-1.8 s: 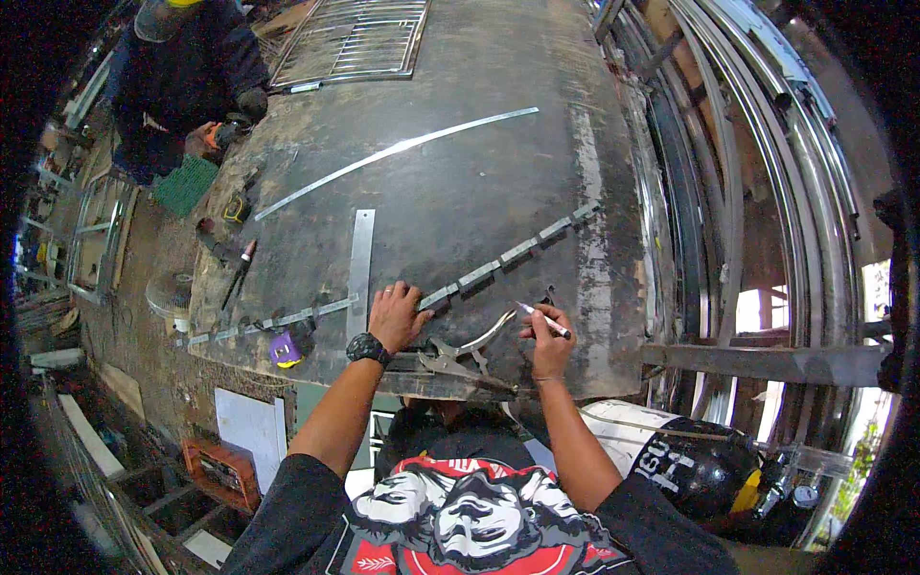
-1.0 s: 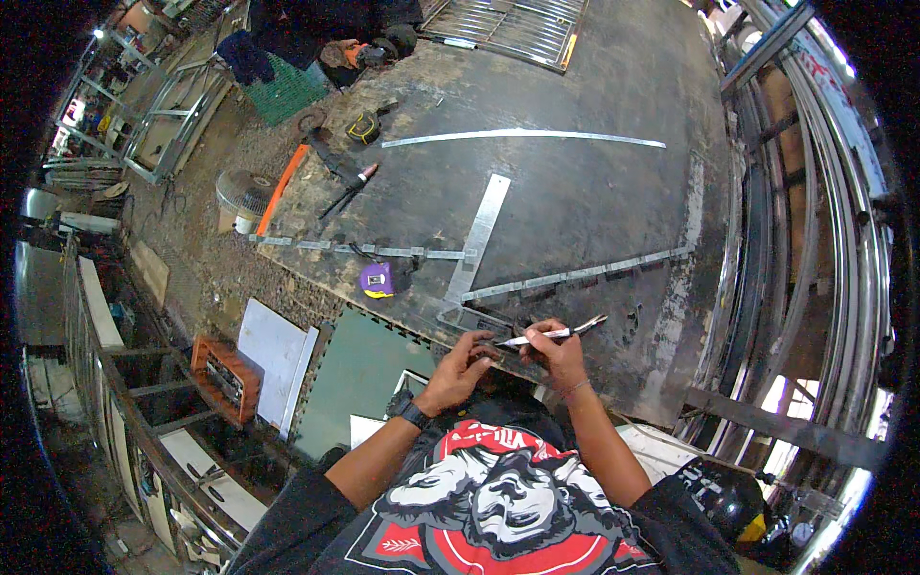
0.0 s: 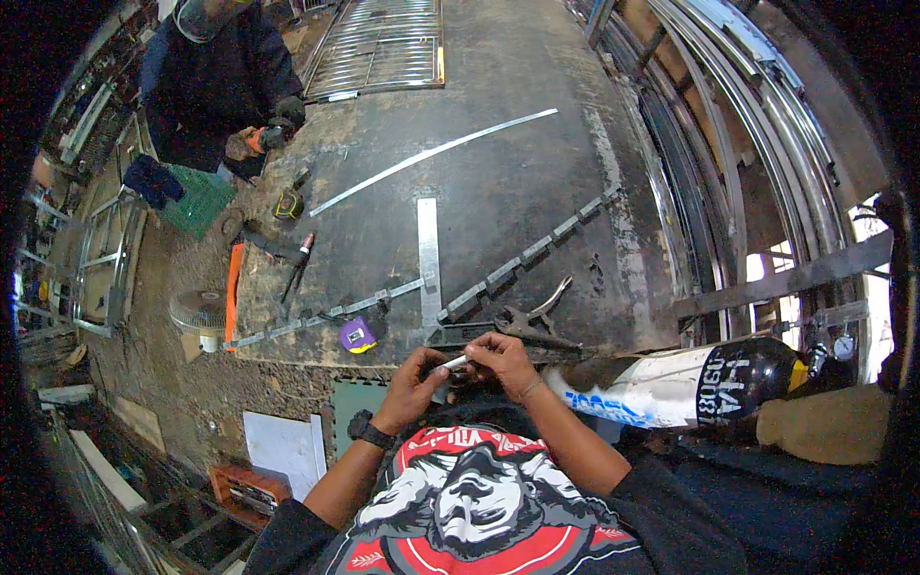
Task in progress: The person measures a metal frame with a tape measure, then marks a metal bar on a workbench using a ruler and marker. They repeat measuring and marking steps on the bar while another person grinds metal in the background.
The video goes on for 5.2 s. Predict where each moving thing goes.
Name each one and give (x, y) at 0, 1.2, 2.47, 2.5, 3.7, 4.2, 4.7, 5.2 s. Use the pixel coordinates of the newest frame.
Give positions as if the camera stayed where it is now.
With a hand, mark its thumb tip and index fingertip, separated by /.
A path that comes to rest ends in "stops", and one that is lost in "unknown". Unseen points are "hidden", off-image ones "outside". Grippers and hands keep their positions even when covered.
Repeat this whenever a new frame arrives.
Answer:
white marker pen: (454, 362) (419, 372) (392, 444) (393, 445) (428, 379) (380, 376) (392, 369) (425, 364)
metal bar with square tabs: (533, 252) (533, 252) (527, 273) (530, 271) (538, 267) (542, 263) (604, 258) (634, 264)
left hand: (447, 372)/(444, 361) (425, 386)/(415, 380) (403, 452)/(397, 451) (404, 451)/(398, 451) (411, 387)/(413, 377) (374, 392)/(376, 384) (389, 387)/(387, 381) (421, 379)/(417, 375)
right hand: (469, 348)/(465, 353) (514, 312)/(515, 298) (493, 310)/(495, 305) (493, 314)/(494, 308) (432, 381)/(428, 373) (501, 280)/(521, 284) (574, 280)/(572, 282) (606, 314)/(603, 315)

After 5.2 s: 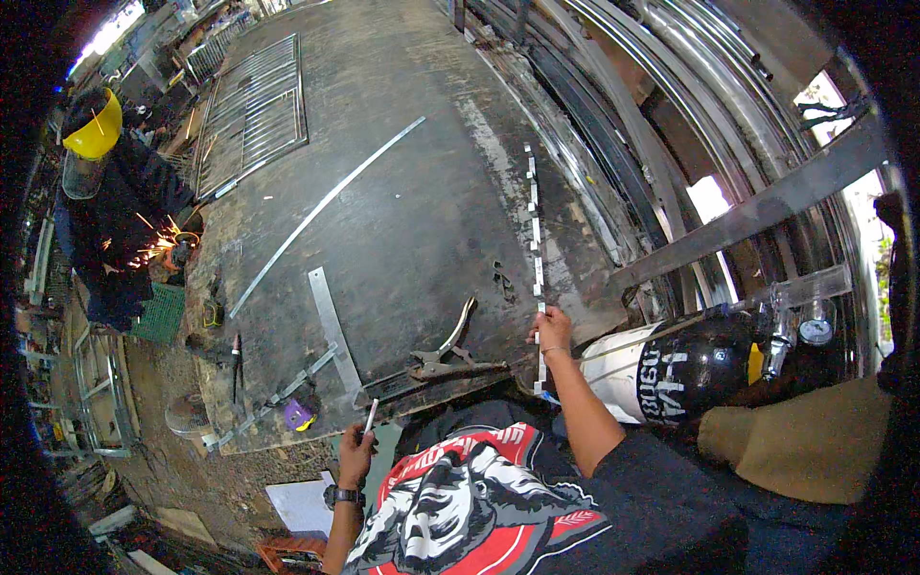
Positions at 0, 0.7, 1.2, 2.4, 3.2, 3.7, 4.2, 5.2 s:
white marker pen: (371, 417) (374, 436) (380, 438) (318, 453) (406, 341) (401, 339) (389, 354) (393, 362)
metal bar with square tabs: (538, 262) (543, 217) (551, 216) (384, 271) (384, 271) (384, 271) (384, 271) hidden
metal bar with square tabs: (273, 402) (273, 402) (273, 402) (273, 402) (289, 388) (325, 356) (343, 352) (343, 345)
purple and yellow tape measure: (298, 414) (298, 414) (298, 414) (298, 414) (298, 414) (298, 414) (298, 414) (338, 481)
left hand: (371, 433)/(367, 428) (376, 452)/(373, 447) (382, 451)/(379, 447) (327, 442)/(325, 430) (265, 411)/(260, 402) (296, 380)/(294, 370) (313, 381)/(300, 362) (342, 471)/(355, 469)
right hand: (536, 313)/(535, 314) (558, 275)/(566, 263) (569, 283)/(581, 270) (339, 444)/(345, 445) (429, 341)/(424, 330) (422, 340)/(416, 329) (415, 350)/(407, 338) (403, 362)/(395, 351)

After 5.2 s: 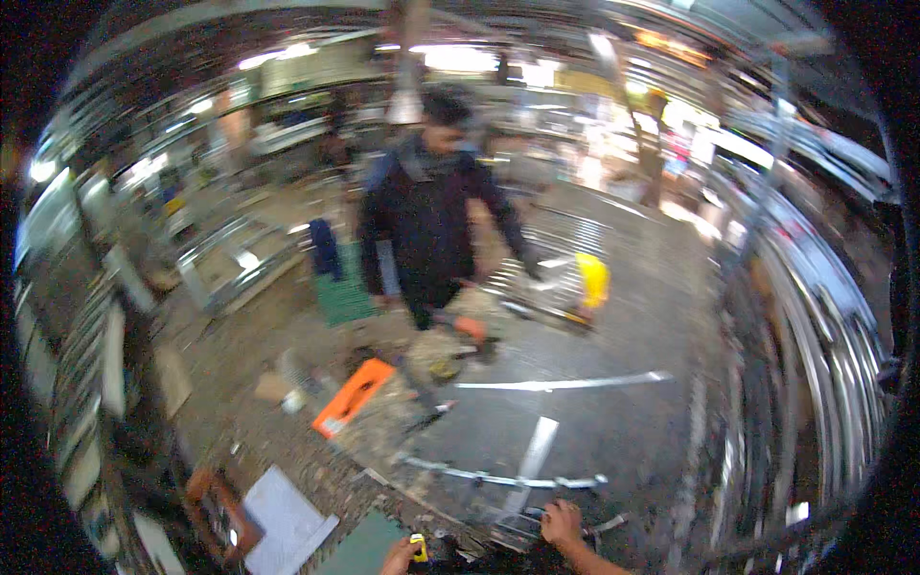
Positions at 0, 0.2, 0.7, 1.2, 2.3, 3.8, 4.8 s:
purple and yellow tape measure: (418, 548) (409, 556) (323, 514) (249, 476) (171, 367) (146, 273) (134, 233)
left hand: (418, 543)/(428, 551) (411, 548)/(424, 553) (329, 519)/(338, 521) (183, 508)/(186, 507) (175, 374)/(182, 375) (151, 278)/(153, 283) (137, 243)/(137, 246)
right hand: (542, 519)/(543, 508) (487, 536)/(490, 508) (336, 531)/(326, 503) (278, 499)/(278, 496) (173, 367)/(179, 372) (180, 244)/(180, 247) (166, 208)/(166, 209)

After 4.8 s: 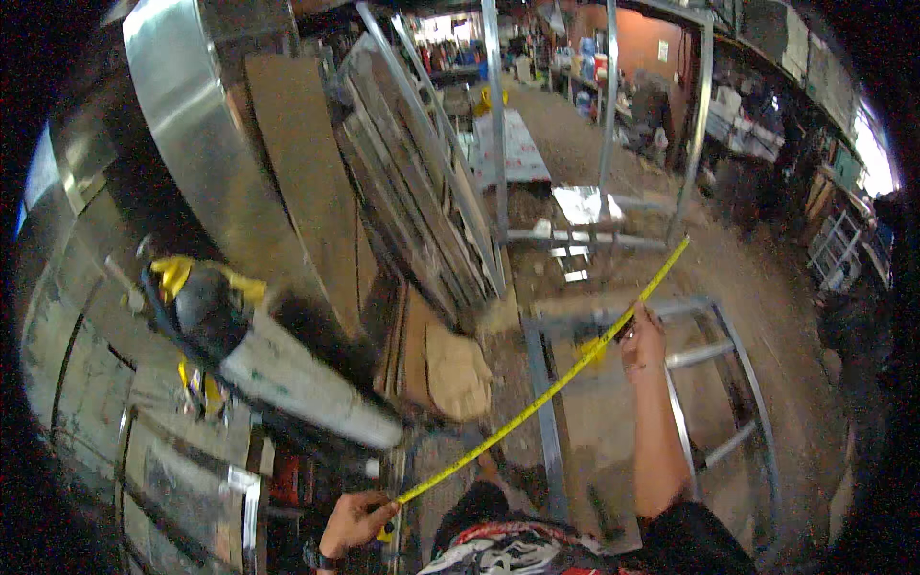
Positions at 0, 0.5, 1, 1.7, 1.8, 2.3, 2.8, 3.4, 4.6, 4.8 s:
purple and yellow tape measure: (382, 526) (312, 225) (319, 54) (311, 24) (310, 21) (309, 23) (308, 23) (308, 22) (316, 19) (315, 19)
left hand: (396, 508)/(391, 512) (324, 225)/(316, 226) (340, 39)/(336, 39) (353, 14)/(346, 12) (352, 11)/(344, 8) (341, 14)/(335, 13) stops
right hand: (638, 304)/(636, 308) (487, 121)/(484, 125) (394, 29)/(391, 32) (366, 21)/(361, 23) stops

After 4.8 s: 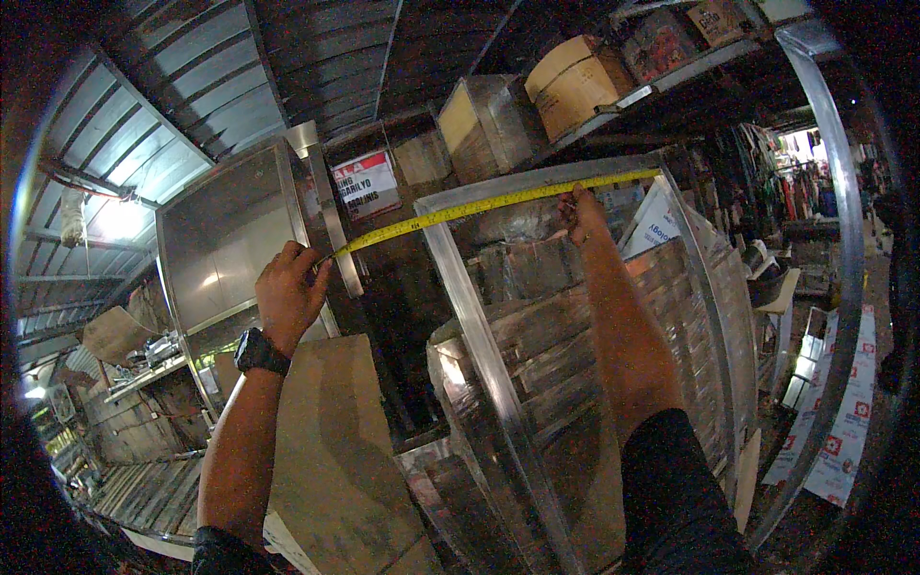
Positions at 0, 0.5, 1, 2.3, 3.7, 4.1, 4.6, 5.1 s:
left hand: (326, 265)/(316, 263) (326, 265)/(316, 263) (326, 266)/(316, 263) (327, 269)/(317, 266) outside unknown
right hand: (576, 183)/(567, 190) (577, 183)/(569, 188) (577, 182)/(569, 189) (577, 185)/(571, 189) outside outside outside unknown

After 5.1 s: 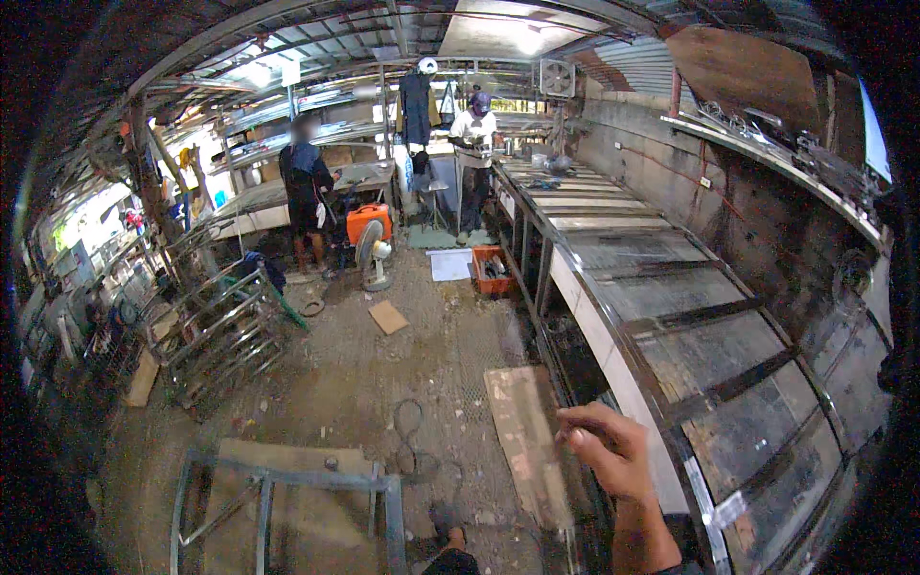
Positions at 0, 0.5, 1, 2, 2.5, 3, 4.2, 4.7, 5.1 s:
purple and yellow tape measure: (363, 555) (362, 443) (376, 379) (399, 293) (477, 228) (450, 223) (410, 185) (391, 178) hidden
left hand: (399, 574)/outside (363, 427)/(362, 432) (392, 368)/(389, 374) (402, 288)/(403, 291) (485, 222)/(485, 227) (456, 218)/(456, 222) (408, 182)/(406, 186) (391, 178)/(386, 178) (387, 184)/(383, 183)
right hand: (571, 444)/(564, 427) (459, 173)/(466, 137) (448, 171)/(446, 167) (498, 307)/(500, 311) (513, 237)/(513, 239) (505, 251)/(504, 254) (426, 174)/(427, 176) (395, 173)/(397, 175) (381, 181)/(385, 183)

